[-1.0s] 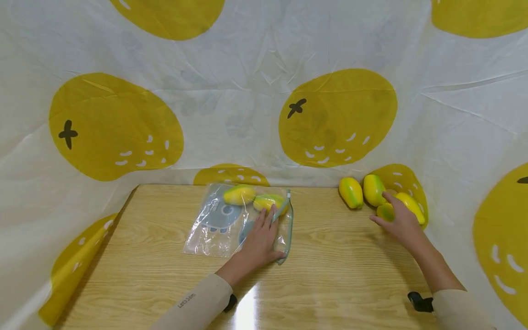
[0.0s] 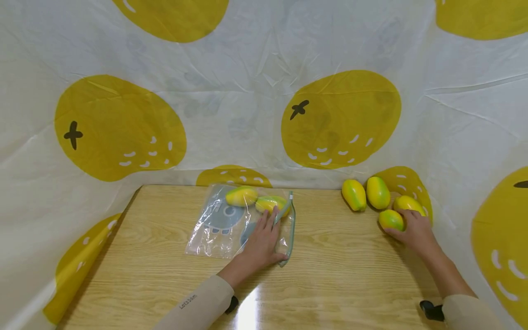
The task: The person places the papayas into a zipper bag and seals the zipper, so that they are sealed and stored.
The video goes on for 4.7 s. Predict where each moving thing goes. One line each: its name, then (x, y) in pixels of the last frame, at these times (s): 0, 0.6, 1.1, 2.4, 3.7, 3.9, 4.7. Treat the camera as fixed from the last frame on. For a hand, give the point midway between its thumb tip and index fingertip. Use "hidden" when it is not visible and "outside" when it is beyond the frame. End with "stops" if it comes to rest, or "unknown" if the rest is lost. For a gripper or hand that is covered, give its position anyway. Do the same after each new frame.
yellow-green papaya: (394, 222) (390, 229) (390, 230) (338, 213) (302, 219) (301, 219) (294, 217)
right hand: (398, 220) (397, 228) (396, 230) (346, 213) (314, 220) (312, 220) (302, 219)

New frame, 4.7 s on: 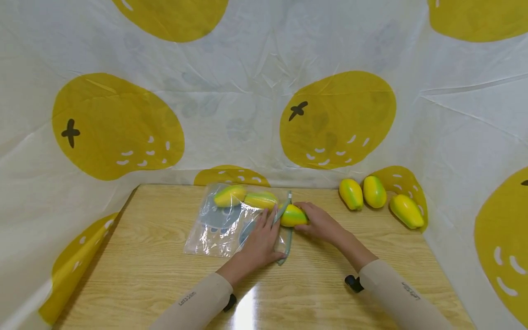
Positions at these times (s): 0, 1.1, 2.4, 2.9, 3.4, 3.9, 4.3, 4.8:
yellow-green papaya: (292, 215) (281, 210) (269, 203) stops
yellow-green papaya: (230, 196) (220, 198) (212, 201) stops
yellow-green papaya: (262, 200) (252, 196) (240, 195) stops
right hand: (300, 217) (300, 213) (297, 206) (319, 202) (349, 194) (356, 190) stops

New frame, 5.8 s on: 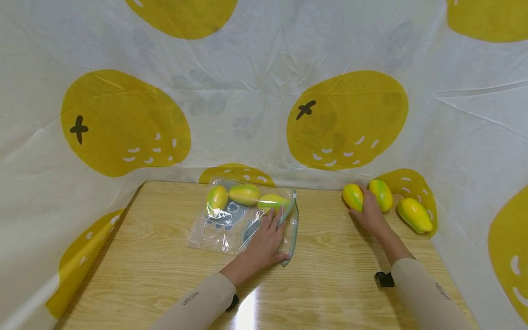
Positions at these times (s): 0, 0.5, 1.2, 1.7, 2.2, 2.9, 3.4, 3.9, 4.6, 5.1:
yellow-green papaya: (354, 198) (352, 202) (336, 212) (318, 222) (305, 229) (299, 227) (295, 224) (291, 221) (280, 218) (275, 218)
right hand: (362, 198) (362, 202) (347, 213) (328, 224) (315, 230) (308, 229) (301, 224) (299, 224) (300, 219) (296, 223)

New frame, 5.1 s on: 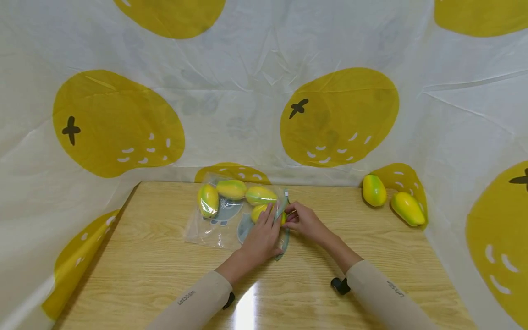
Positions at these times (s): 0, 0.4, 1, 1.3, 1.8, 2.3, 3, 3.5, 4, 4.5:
yellow-green papaya: (374, 190) (374, 190) (374, 190) (374, 190) (374, 190) (372, 189) (372, 191) (367, 198) (356, 206) (331, 211)
right hand: (290, 220) (291, 221) (306, 216) (331, 208) (373, 188) (380, 182) (379, 189) (375, 199) (365, 207) (340, 212)

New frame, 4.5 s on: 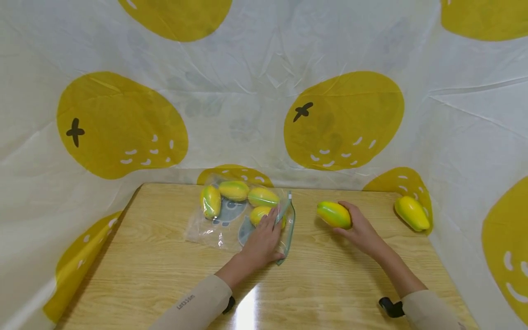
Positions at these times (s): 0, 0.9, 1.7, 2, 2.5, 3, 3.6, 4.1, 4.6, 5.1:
yellow-green papaya: (266, 217) (266, 217) (266, 217) (259, 216) (252, 216) (247, 214) (240, 213) (237, 211) stops
yellow-green papaya: (334, 214) (305, 217) (300, 219) (296, 221) (291, 223) (283, 222) (276, 221) (271, 217) (266, 215) (265, 216)
right hand: (343, 216) (313, 218) (308, 221) (303, 223) (302, 222) (298, 222) (296, 223) (293, 223) (297, 216) (301, 215)

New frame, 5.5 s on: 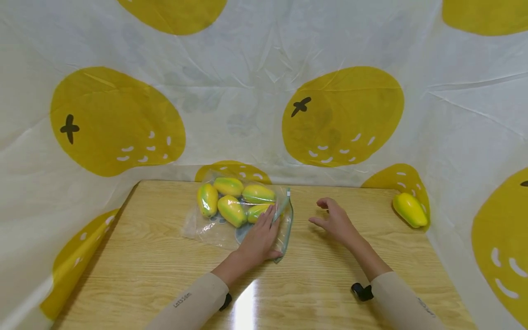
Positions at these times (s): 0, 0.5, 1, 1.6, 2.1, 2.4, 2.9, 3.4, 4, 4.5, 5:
yellow-green papaya: (410, 209) (410, 209) (410, 209) (408, 204) (408, 207) (406, 207) (402, 210) (386, 207) (352, 209) (326, 216) (304, 225)
right hand: (320, 212) (365, 205) (403, 197) (411, 199) (415, 205) (413, 207) (411, 210) (394, 207) (362, 210) (334, 217) (313, 224)

